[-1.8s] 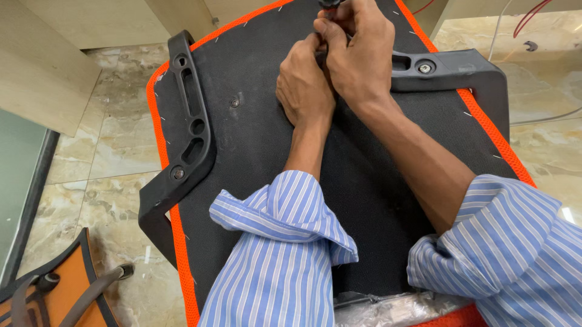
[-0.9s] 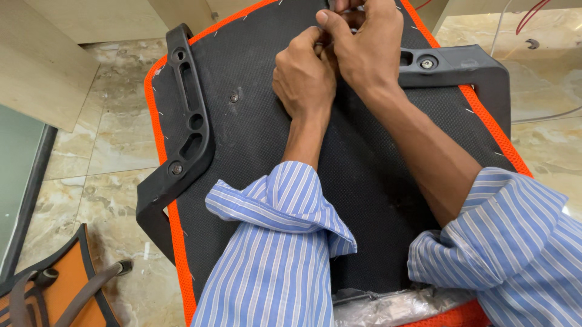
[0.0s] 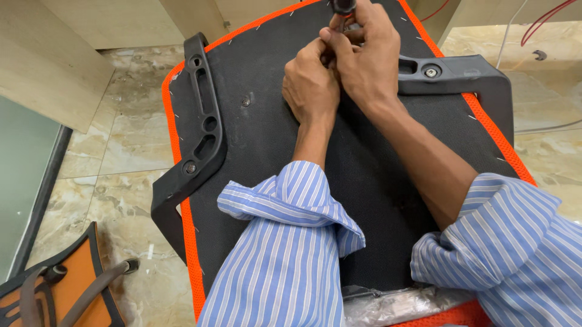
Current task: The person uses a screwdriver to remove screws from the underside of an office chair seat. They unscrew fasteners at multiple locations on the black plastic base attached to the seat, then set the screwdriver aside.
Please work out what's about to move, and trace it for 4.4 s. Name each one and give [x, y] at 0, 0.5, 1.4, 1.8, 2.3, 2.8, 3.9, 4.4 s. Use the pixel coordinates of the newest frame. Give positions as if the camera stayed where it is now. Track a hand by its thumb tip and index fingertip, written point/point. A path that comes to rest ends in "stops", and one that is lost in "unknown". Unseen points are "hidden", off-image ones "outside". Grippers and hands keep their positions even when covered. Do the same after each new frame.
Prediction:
red and black screwdriver: [343, 6] [346, 3] [339, 11] [334, 14] [334, 21] [344, 22] [343, 14] [342, 8]
right hand: [324, 27]/[338, 12] [340, 24]/outside [327, 31]/[336, 23] [334, 31]/[337, 20] [322, 30]/[333, 28] [342, 29]/[339, 20] [329, 31]/[335, 13] [340, 35]/[345, 5]

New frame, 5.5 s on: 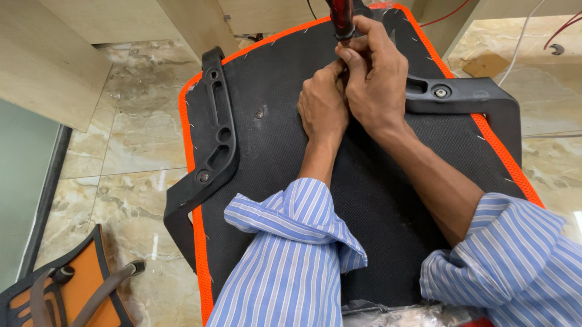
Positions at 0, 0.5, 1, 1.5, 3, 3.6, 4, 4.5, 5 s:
red and black screwdriver: [343, 22] [369, 21] [344, 19] [361, 11] [361, 2] [355, 13] [352, 19] [384, 18] [403, 20]
left hand: [343, 65]/[347, 69] [348, 64]/[344, 60] [347, 59]/[346, 77] [347, 68]/[350, 55] [354, 68]/[351, 69] [360, 69]/[356, 74] [357, 77]/[354, 71] [362, 73]/[359, 69] [360, 71]/[358, 72]
right hand: [348, 46]/[350, 19] [343, 49]/[356, 27] [342, 51]/[345, 19] [344, 27]/outside [367, 13]/[355, 19] [360, 31]/[357, 20] [369, 24]/[343, 29] [382, 12]/[370, 18] [384, 20]/[396, 3]

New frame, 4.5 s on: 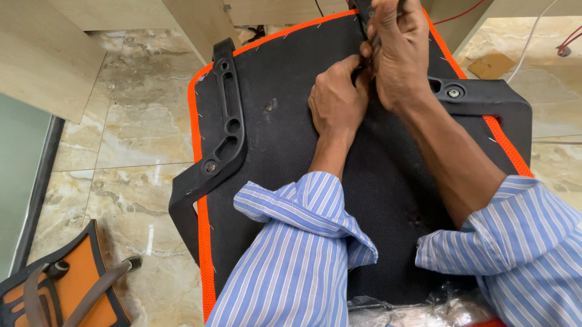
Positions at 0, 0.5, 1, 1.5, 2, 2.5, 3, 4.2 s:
red and black screwdriver: [391, 13] [410, 15] [384, 14] [370, 16] [374, 16] [377, 14] [378, 15] [368, 19]
left hand: [366, 67]/[363, 63] [364, 65]/[362, 67] [375, 61]/[367, 64] [368, 58]/[364, 54] [368, 58]/[365, 60] [365, 62]/[364, 51] [361, 64]/[361, 54] [360, 67]/[360, 62]
right hand: [390, 5]/[377, 12] [393, 13]/outside outside outside/[376, 3] outside/[374, 13] outside/[378, 9] outside/[380, 12] [375, 9]/[375, 7]

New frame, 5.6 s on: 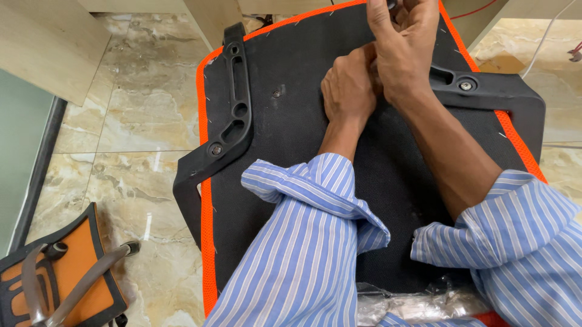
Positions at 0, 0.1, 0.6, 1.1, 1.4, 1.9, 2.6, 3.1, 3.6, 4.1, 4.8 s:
red and black screwdriver: [393, 6] [398, 9] [396, 16] [396, 16] [389, 23] [358, 15] [318, 43] [312, 48] [252, 44] [258, 21] [240, 15]
left hand: [379, 60]/[382, 48] [380, 60]/[379, 53] [378, 67]/[378, 53] [377, 52]/[364, 58] [306, 59]/[319, 61] [260, 85]/[246, 75] [258, 110]/[250, 97] [261, 107]/[256, 91] [260, 89]/[265, 95] [260, 81]/[267, 86] [270, 87]/[270, 92]
right hand: outside outside outside outside outside [340, 15]/[335, 14] [297, 64]/[295, 50] [283, 73]/[292, 54] [244, 75]/[255, 44] [237, 44]/outside [209, 23]/outside

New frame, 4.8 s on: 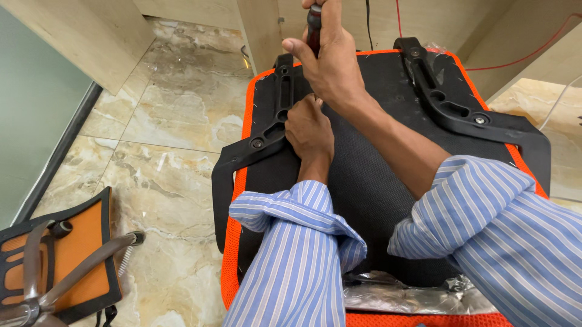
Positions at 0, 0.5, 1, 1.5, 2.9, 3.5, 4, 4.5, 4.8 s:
red and black screwdriver: [314, 35] [325, 47] [325, 23] [339, 18] [331, 18] [344, 22] [349, 24] [336, 23] [337, 26]
left hand: [320, 100]/[318, 105] [325, 96]/[320, 105] [324, 87]/[318, 93] [336, 88]/[326, 83] [336, 91]/[323, 92] [337, 89]/[330, 87] stops
right hand: [286, 37]/[307, 0] [303, 24]/[316, 26] [300, 37]/[334, 5] [325, 36]/[338, 6] [315, 31]/outside [322, 40]/[351, 15] [330, 43]/[349, 25] [329, 40]/[343, 4] [327, 44]/[336, 23]

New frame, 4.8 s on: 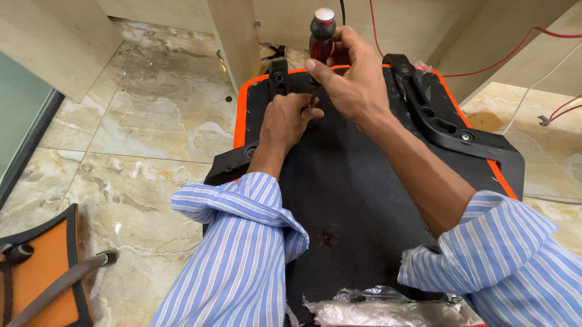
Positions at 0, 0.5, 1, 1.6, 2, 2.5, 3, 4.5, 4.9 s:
red and black screwdriver: [320, 49] [337, 49] [329, 47] [336, 49] [327, 45] [327, 53] [330, 52] [331, 46] [336, 50]
left hand: [323, 111]/[314, 105] [324, 111]/[314, 104] [321, 112]/[314, 107] [323, 114]/[315, 105] [320, 110]/[313, 105] [325, 113]/[314, 104] [323, 114]/[314, 106] [317, 103]/[316, 98] [319, 105]/[316, 92]
right hand: [311, 67]/[319, 46] [319, 61]/[333, 37] [307, 56]/[332, 32] [320, 67]/[335, 35] [311, 61]/[326, 33] [306, 70]/[322, 59] [304, 62]/[327, 47] [306, 58]/[330, 33] [311, 65]/[328, 34]

